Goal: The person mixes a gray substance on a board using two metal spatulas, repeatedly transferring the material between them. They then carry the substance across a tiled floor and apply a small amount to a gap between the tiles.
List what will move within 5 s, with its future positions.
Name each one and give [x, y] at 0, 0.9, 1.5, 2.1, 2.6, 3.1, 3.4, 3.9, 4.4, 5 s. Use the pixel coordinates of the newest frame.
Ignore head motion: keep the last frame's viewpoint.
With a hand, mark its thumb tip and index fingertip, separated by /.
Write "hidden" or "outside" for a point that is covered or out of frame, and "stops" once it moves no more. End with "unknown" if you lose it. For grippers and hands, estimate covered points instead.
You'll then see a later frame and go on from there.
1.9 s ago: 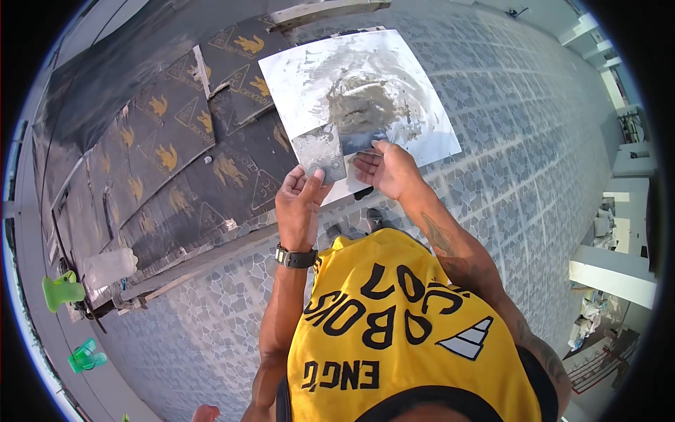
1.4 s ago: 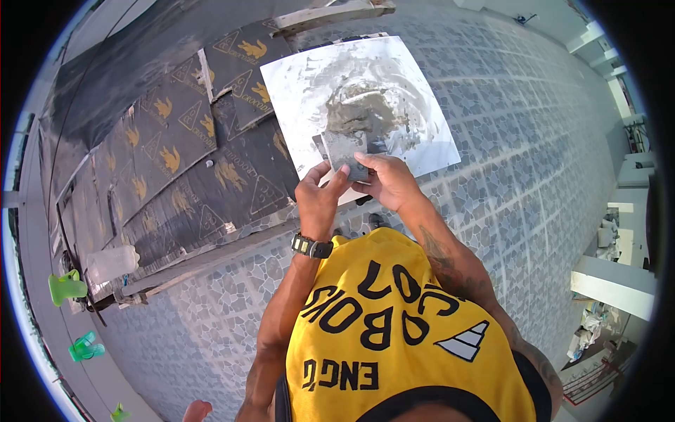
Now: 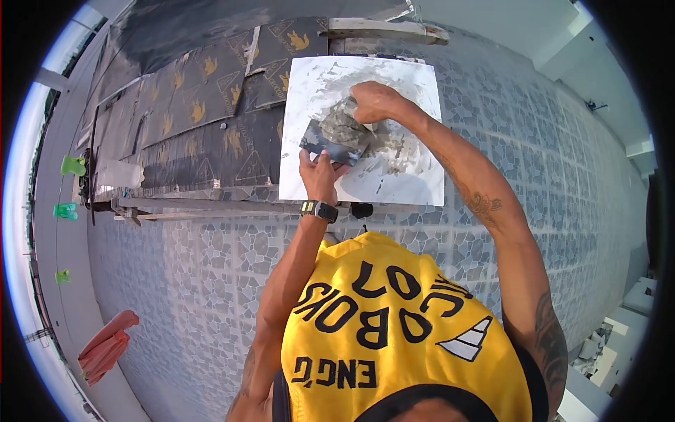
large wide metal spatula: [331, 142] [323, 115] [331, 112] [336, 115] [330, 102] [310, 106] [309, 113] [349, 132] [405, 161] [522, 268]
small metal spatula: [359, 114] [378, 80] [392, 87] [388, 102] [391, 120] [390, 112] [393, 118] [380, 157] [445, 220] [526, 319]
left hand: [327, 151]/[322, 146] [311, 129]/[310, 114] [314, 117]/[321, 102] [317, 114]/[332, 103] [307, 103]/[319, 94] [290, 109]/[302, 97] [287, 115]/[300, 103] [322, 121]/[344, 111] [383, 140]/[403, 133] [532, 251]/[531, 237]
right hand: [364, 111]/[362, 105] [390, 91]/[385, 69] [410, 106]/[409, 85] [406, 126]/[401, 104] [421, 140]/[404, 126] [406, 131]/[400, 112] [401, 129]/[404, 118] [385, 185]/[394, 157] [437, 241]/[452, 227] [521, 333]/[524, 316]

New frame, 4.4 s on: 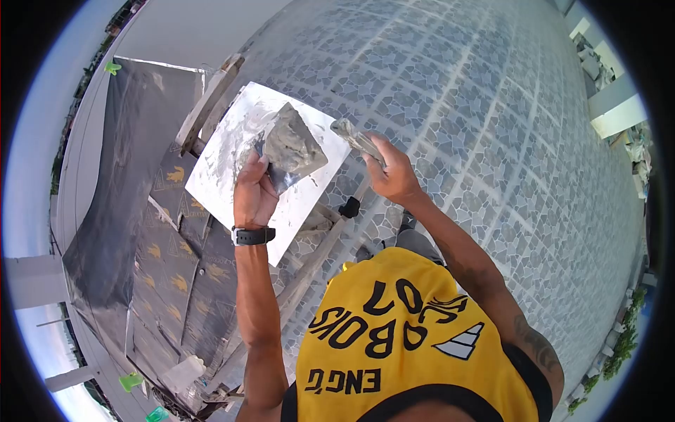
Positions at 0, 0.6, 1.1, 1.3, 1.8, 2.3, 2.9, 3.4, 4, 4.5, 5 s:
large wide metal spatula: [289, 150] [454, 86] [556, 99] [580, 103] [615, 118] [626, 112] [625, 104] [628, 113] [617, 115] [599, 125] [599, 130]
small metal spatula: [356, 140] [511, 105] [592, 134] [603, 133] [630, 133] [633, 123] hidden hidden [621, 122] [592, 131] [584, 133]
left hand: [261, 159]/[267, 140] [436, 68]/[426, 64] [553, 79]/[548, 80] [578, 88]/[576, 88] [613, 104]/[610, 104] [625, 102]/[623, 104] [623, 95]/[620, 96] [626, 107]/[622, 105] [616, 110]/[612, 108] [599, 121]/[595, 119] [601, 128]/[598, 125]
right hand: [373, 157]/[366, 136] [521, 116]/[508, 106] [596, 144]/[591, 136] [610, 143]/[603, 135] [632, 137]/[629, 136] unknown

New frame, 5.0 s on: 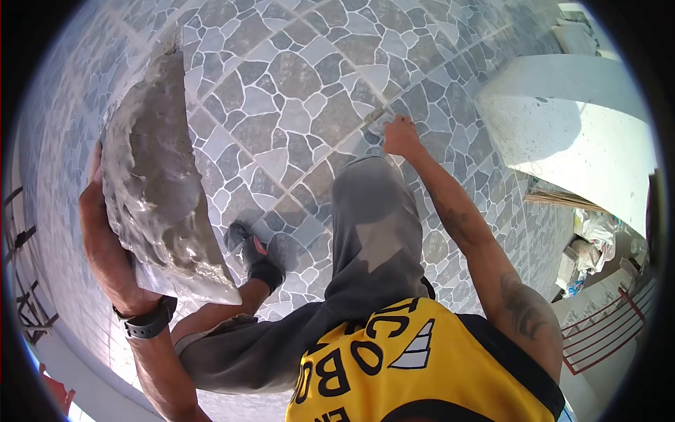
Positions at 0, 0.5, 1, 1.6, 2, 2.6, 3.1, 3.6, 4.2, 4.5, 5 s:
large wide metal spatula: [163, 179] [143, 188] [149, 191] [157, 157] hidden hidden hidden hidden hidden hidden hidden
small metal spatula: [381, 121] [373, 123] [376, 122] [388, 132] [480, 174] hidden hidden hidden hidden hidden hidden
left hand: [118, 183]/[118, 146] [115, 209]/[100, 179] [118, 206]/[102, 177] [109, 180]/[110, 141] unknown
right hand: [387, 141]/[386, 126] [377, 140]/[378, 122] [382, 139]/[382, 123] [400, 146]/[396, 133] [551, 186]/[468, 139] unknown

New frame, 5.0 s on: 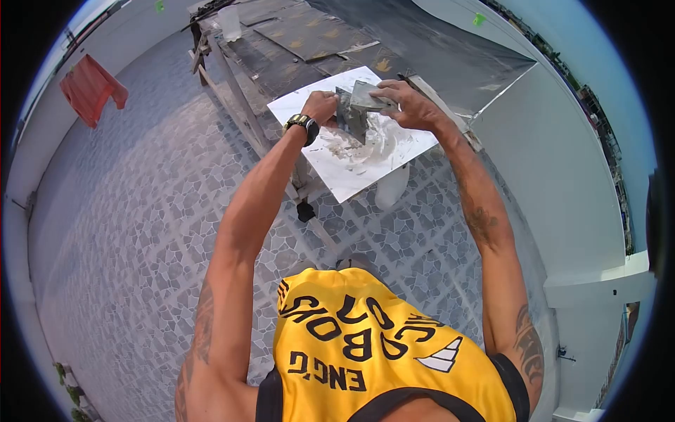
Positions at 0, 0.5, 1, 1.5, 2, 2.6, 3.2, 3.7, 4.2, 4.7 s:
large wide metal spatula: [350, 116] [362, 109] [333, 82] [326, 84] [314, 135] [310, 135] [190, 269] [126, 362] [108, 402] [67, 380]
small metal spatula: [370, 97] [365, 88] [369, 81] [365, 100] [401, 88] [403, 89] [275, 148] [111, 255] [70, 328] [46, 321]
white square mixing board: [355, 130] [355, 130] [355, 130] [355, 130] [352, 124] [347, 126] [227, 228] [129, 320] [96, 368] [62, 354]
left hand: [339, 96]/[340, 99] [349, 84]/[349, 87] [319, 67]/[319, 75] [306, 71]/[309, 79] [298, 144]/[298, 145] [292, 147]/[293, 148] [180, 291]/[186, 284] [133, 383]/[134, 376] [116, 416]/[116, 410] [72, 390]/[74, 390]
right hand: [384, 113]/[373, 94] [381, 99]/[367, 87] [385, 91]/[372, 80] [384, 105]/[372, 94] [415, 84]/[405, 90] [418, 84]/[408, 89] [287, 132]/[281, 143] [108, 244]/[116, 250] [64, 321]/[72, 322] [40, 314]/[45, 316]

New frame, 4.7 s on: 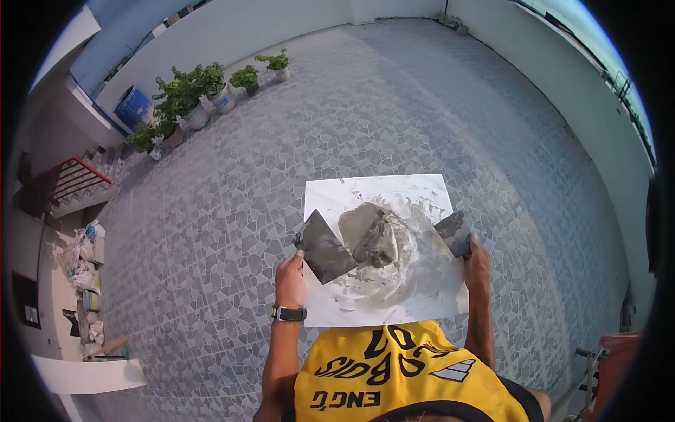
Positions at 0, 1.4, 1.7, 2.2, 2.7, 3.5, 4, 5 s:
large wide metal spatula: [324, 248] [324, 44] [317, 40] [335, 38] stops
small metal spatula: [455, 233] [376, 43] [362, 38] [376, 42] [374, 45] [368, 56] [371, 60] [361, 49]
white square mixing board: [382, 250] [345, 44] [335, 40] [350, 40] [349, 45] [345, 52] [346, 56] [346, 61]
left hand: [300, 255]/[304, 268] [315, 45]/[318, 45] [309, 40]/[311, 41] [328, 39]/[329, 40] [330, 43]/[332, 44] [326, 45]/[327, 47] [326, 48]/[327, 49] [327, 41]/[327, 43]
right hand: [473, 229]/[462, 233] [383, 39]/[379, 43] [369, 34]/[366, 37] [381, 39]/[378, 41] [379, 43]/[376, 45] [371, 53]/[369, 55] [374, 58]/[371, 61] [365, 46]/[363, 50]

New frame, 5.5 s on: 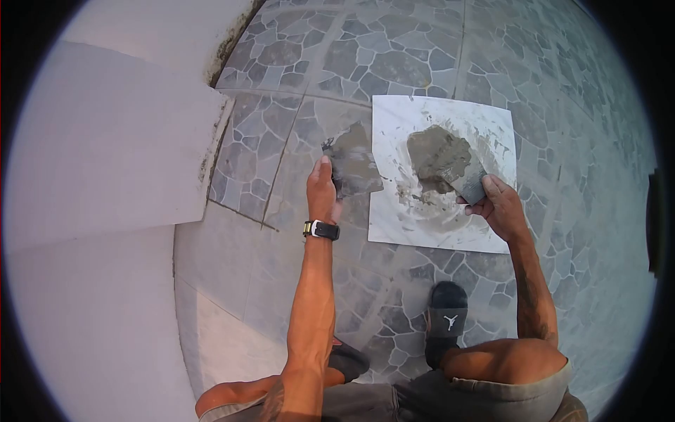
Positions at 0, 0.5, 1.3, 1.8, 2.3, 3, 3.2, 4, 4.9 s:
large wide metal spatula: [352, 160] [359, 181] [423, 189] [437, 178] [401, 158] [439, 154] [458, 170] [402, 174] [421, 181]
small metal spatula: [468, 181] [491, 162] [493, 174] [503, 178] [435, 254] [460, 186] [463, 184] [480, 180] [461, 179]
left hand: [326, 156]/[338, 153] [346, 177]/[339, 168] [411, 183]/[406, 178] [422, 169]/[415, 160] [379, 154]/[379, 145] [413, 171]/[412, 156] [422, 189]/[433, 178] [389, 185]/[382, 169] [400, 177]/[406, 158]
right hand: [488, 175]/[469, 179] [512, 169]/[497, 169] [509, 181]/[502, 181] [518, 184]/[512, 182] [450, 254]/[444, 252] [482, 195]/[468, 189] [483, 192]/[469, 181] [500, 194]/[487, 178] [480, 208]/[470, 183]

